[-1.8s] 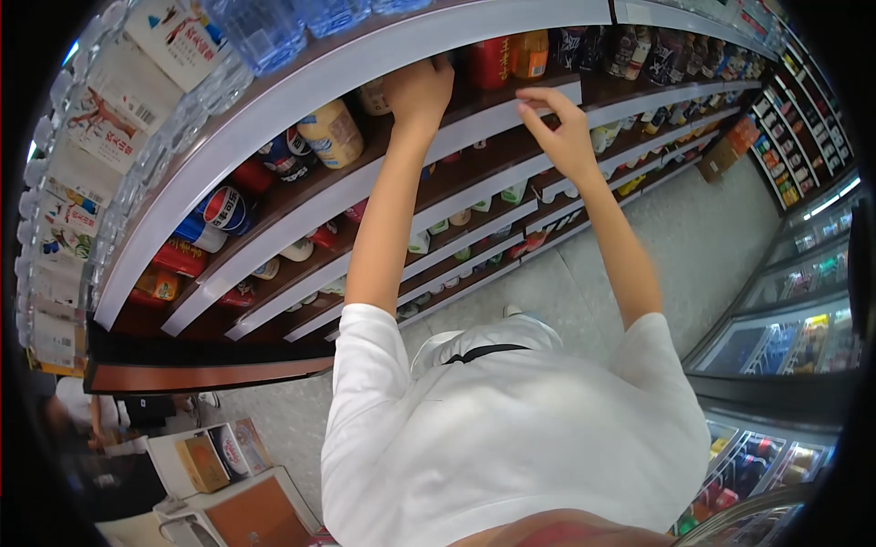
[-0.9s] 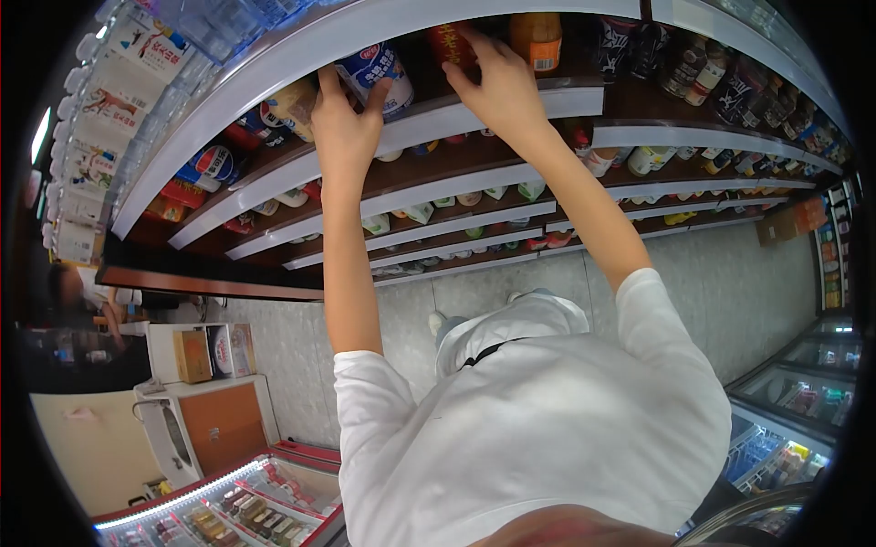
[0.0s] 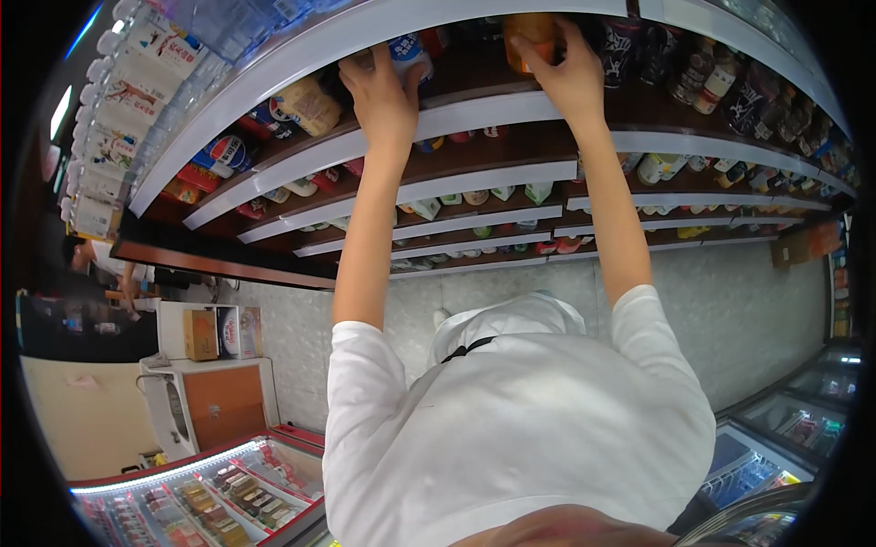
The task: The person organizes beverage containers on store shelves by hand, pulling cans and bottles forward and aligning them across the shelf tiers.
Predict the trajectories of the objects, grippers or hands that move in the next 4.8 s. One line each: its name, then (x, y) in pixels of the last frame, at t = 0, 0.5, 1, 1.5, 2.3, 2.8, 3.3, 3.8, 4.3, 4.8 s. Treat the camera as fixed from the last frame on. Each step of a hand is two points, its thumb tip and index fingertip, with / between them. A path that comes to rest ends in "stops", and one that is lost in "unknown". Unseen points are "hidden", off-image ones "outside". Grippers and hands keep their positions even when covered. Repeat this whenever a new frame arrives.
orange juice bottle: (530, 41) (439, 56) (436, 57) (437, 56) (475, 37) hidden hidden hidden hidden hidden
blue Pepsi bottle: hidden hidden hidden hidden (527, 42) (470, 36) (482, 40) (464, 43) stops
left hand: (425, 68)/(378, 27) (452, 72)/(402, 41) (466, 73)/(407, 41) (462, 74)/(406, 44) (477, 43)/(456, 39) (479, 46)/(445, 21) (495, 55)/(478, 28) (432, 341)/(424, 331) (410, 415)/(406, 412) (448, 359)/(442, 349)
right hand: (517, 42)/(550, 19) (460, 43)/(469, 24) (532, 16)/outside (475, 6)/outside (515, 38)/outside (462, 42)/(475, 2) (661, 352)/(648, 355) outside (499, 389)/(502, 380) (531, 390)/(534, 386)

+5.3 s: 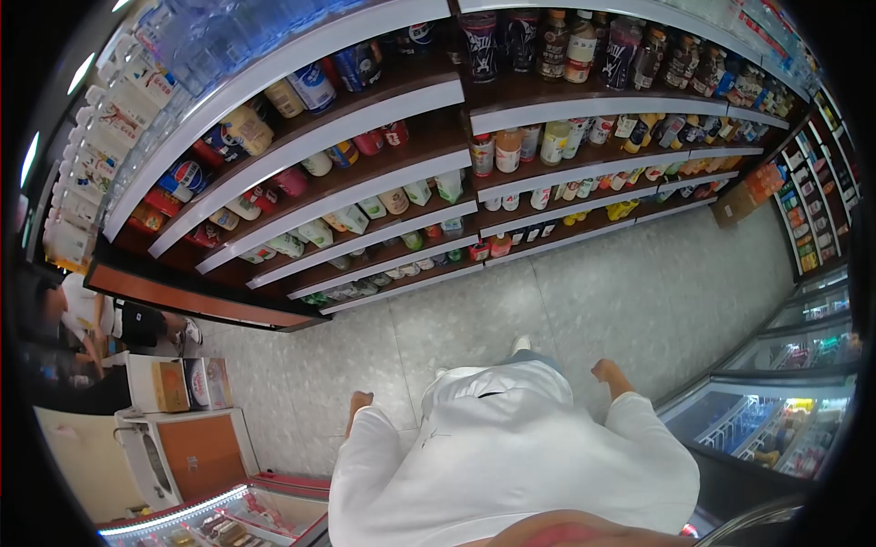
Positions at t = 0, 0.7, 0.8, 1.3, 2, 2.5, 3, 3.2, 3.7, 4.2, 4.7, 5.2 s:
white drink bottle with green label: hidden hidden hidden hidden hidden hidden (422, 114) (428, 112) (434, 103) (423, 110) (401, 125) hidden
red cola can: (396, 134) (396, 134) (396, 134) (396, 134) (396, 134) (396, 134) (387, 118) (389, 115) (405, 103) (401, 110) (379, 126) hidden
left hand: (378, 393)/(374, 403) (421, 370)/(412, 369) (401, 399)/(392, 399) (375, 301)/(376, 302) (407, 220)/(406, 217) (414, 178)/(413, 174) (401, 143)/(385, 140) (405, 136)/(378, 135) (417, 128)/(391, 124) (416, 128)/(407, 121) (370, 158)/(365, 155) (344, 167)/(328, 160)
right hand: (591, 376)/(593, 373) (510, 270)/(501, 260) (494, 248)/(485, 236) (419, 125)/(417, 117) (433, 94)/(432, 90) (429, 86)/(429, 83) (418, 95)/(417, 82) (427, 91)/(427, 77) (426, 108)/(428, 82) (421, 106)/(419, 81) (399, 127)/(402, 103) (365, 140)/(371, 124)

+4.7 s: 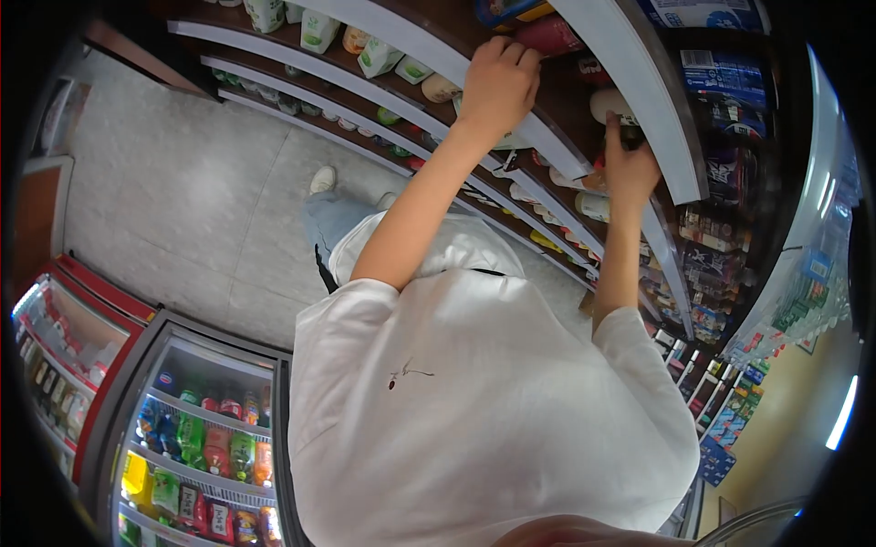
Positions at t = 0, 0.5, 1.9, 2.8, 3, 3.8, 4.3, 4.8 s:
dark pink can: (547, 36) (552, 50) (580, 90) hidden hidden hidden hidden hidden
left hand: (535, 69)/(537, 60) (502, 35)/(499, 4) (449, 25)/(458, 12) (505, 9)/outside outside outside (540, 44)/(535, 36) (554, 98)/(545, 70)
right hand: (613, 111)/(643, 103) (561, 51)/(581, 46) outside (532, 87)/(548, 84) (526, 89)/(539, 85) (521, 89)/(530, 88) (518, 112)/(532, 101) (570, 139)/(584, 129)

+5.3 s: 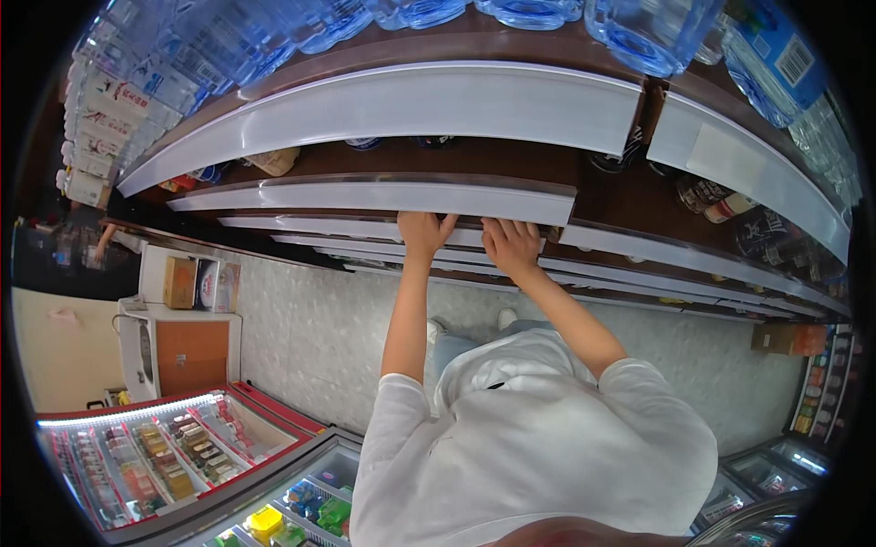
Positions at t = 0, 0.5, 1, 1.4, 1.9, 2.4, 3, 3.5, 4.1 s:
left hand: (460, 203)/(441, 193) (458, 204)/(439, 191) (456, 211)/(441, 194) (364, 220)/(352, 208) (340, 217)/(337, 206) (339, 220)/(333, 208) (336, 218)/(333, 208) (334, 220)/(330, 208) (304, 188)/(272, 187)
right hand: (487, 229)/(485, 219) (487, 230)/(485, 221) (490, 227)/(488, 220) (487, 217)/(490, 218) (363, 216)/(373, 205) (307, 196)/(327, 177) (369, 197)/(401, 179) (379, 204)/(388, 188) (513, 349)/(516, 345)

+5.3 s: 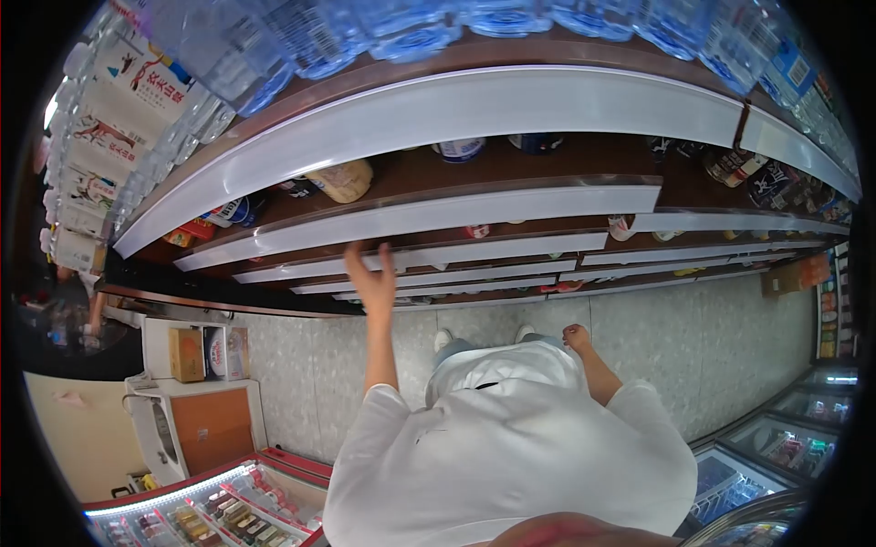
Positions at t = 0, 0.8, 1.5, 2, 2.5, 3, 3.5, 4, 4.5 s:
pale yellow drink bottle: hidden hidden hidden hidden hidden (390, 237) (439, 232) stops
left hand: (385, 246)/(359, 240) (326, 240)/(308, 228) (296, 261)/(281, 251) (282, 238)/(257, 230) (297, 237)/(283, 227) (397, 238)/(385, 221) (430, 248)/(414, 225) (338, 238)/(324, 229) (348, 212)/(345, 205)
right hand: (562, 330)/(561, 331) (428, 307)/(429, 301) (376, 239)/(403, 221) (402, 208)/(412, 200) (422, 263)/(426, 251) (448, 290)/(449, 280) (478, 299)/(477, 290) (471, 282)/(469, 271) (375, 253)/(378, 231)

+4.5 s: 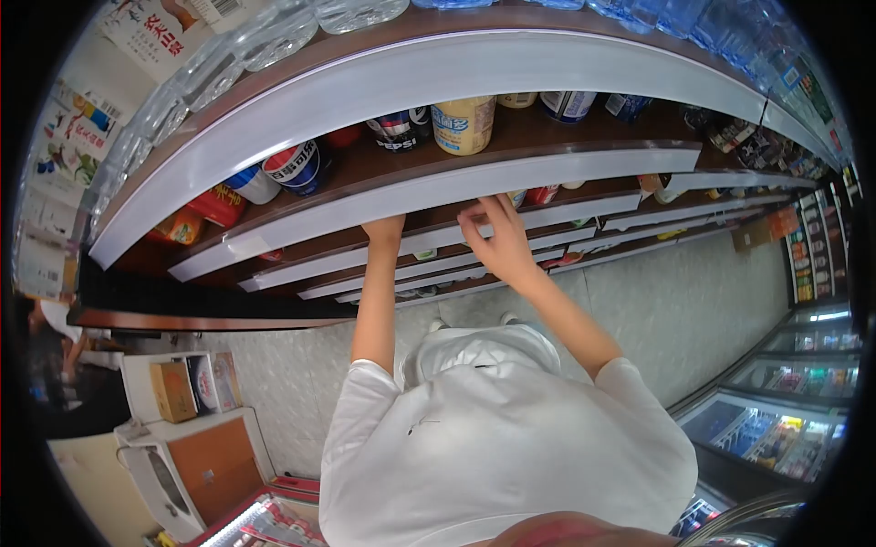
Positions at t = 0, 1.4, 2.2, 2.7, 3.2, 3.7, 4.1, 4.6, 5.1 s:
left hand: (399, 186)/(393, 179) (396, 209)/(388, 197) (428, 220)/(401, 202) (480, 178)/(476, 172) (465, 193)/(438, 183) (417, 193)/(395, 187) (403, 197)/(398, 194) (357, 226)/(336, 216) (313, 235)/(289, 225)
right hand: (465, 220)/(468, 195) (435, 176)/(443, 171) (457, 212)/(458, 196) (538, 243)/(535, 230) (547, 257)/(541, 247) (511, 227)/(507, 205) (493, 223)/(494, 201) (427, 206)/(430, 196) (374, 198)/(376, 196)

